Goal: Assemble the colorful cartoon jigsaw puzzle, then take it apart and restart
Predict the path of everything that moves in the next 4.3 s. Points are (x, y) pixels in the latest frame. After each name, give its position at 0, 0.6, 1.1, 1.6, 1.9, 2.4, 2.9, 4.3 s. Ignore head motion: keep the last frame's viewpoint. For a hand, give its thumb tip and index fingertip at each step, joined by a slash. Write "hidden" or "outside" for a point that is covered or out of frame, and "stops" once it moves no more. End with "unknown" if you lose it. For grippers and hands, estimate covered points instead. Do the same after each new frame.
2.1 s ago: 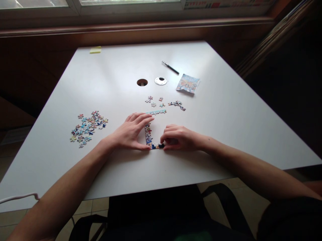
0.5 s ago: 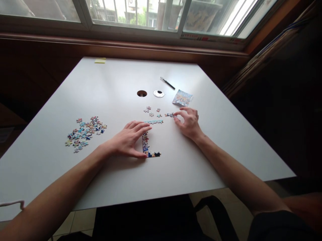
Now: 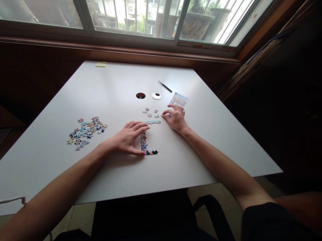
blue and tan jigsaw edge piece: (164, 116) (164, 117) (162, 151) stops
left hand: (145, 155)/(153, 129) (145, 154)/(153, 130) (144, 155)/(153, 129) (145, 155)/(153, 130) (145, 155)/(153, 130) (146, 152)/(152, 126) (146, 151)/(149, 124) (144, 139)/(148, 125)
right hand: (164, 115)/(163, 116) (164, 117)/(164, 118) (163, 151)/(162, 152) (162, 150)/(163, 152) (162, 149)/(163, 151) (164, 145)/(164, 146) (182, 117)/(181, 116) (181, 121)/(178, 120)

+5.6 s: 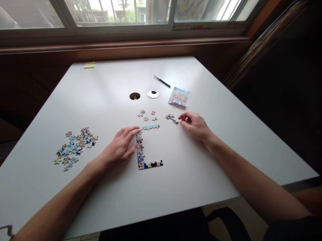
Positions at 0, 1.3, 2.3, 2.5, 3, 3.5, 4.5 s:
blue jigsaw corner piece: (176, 122) (171, 139) (165, 162) stops
right hand: (182, 122)/(179, 120) (175, 140)/(173, 139) (170, 162)/(167, 162) (170, 163)/(167, 162) (167, 164)/(169, 165) (179, 123)/(178, 124) (163, 107)/(159, 107)

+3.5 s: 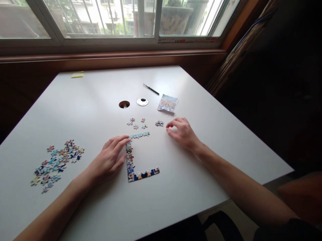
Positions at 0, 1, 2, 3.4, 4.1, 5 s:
pink patterned jigsaw piece: (132, 120) (132, 120) (151, 153) (155, 167) stops
left hand: (124, 154)/(132, 141) (125, 153)/(132, 140) (126, 153)/(132, 141) (147, 190)/(157, 175) (148, 191)/(156, 175) (122, 151)/(125, 144)
right hand: (168, 129)/(167, 130) (152, 114)/(148, 115) (151, 151)/(150, 149) (156, 166)/(155, 168) (158, 137)/(161, 136) (172, 123)/(170, 119)

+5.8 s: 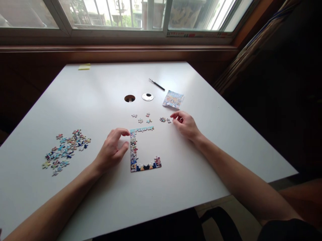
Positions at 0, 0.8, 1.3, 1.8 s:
pale multicolored jigsaw piece: (134, 115) (134, 115) (133, 116) (157, 141)
left hand: (126, 142)/(129, 136) (122, 142)/(122, 140) (123, 144)/(122, 142) (144, 174)/(152, 170)
right hand: (175, 121)/(171, 118) (138, 115)/(140, 116) (134, 115)/(134, 115) (160, 144)/(157, 143)

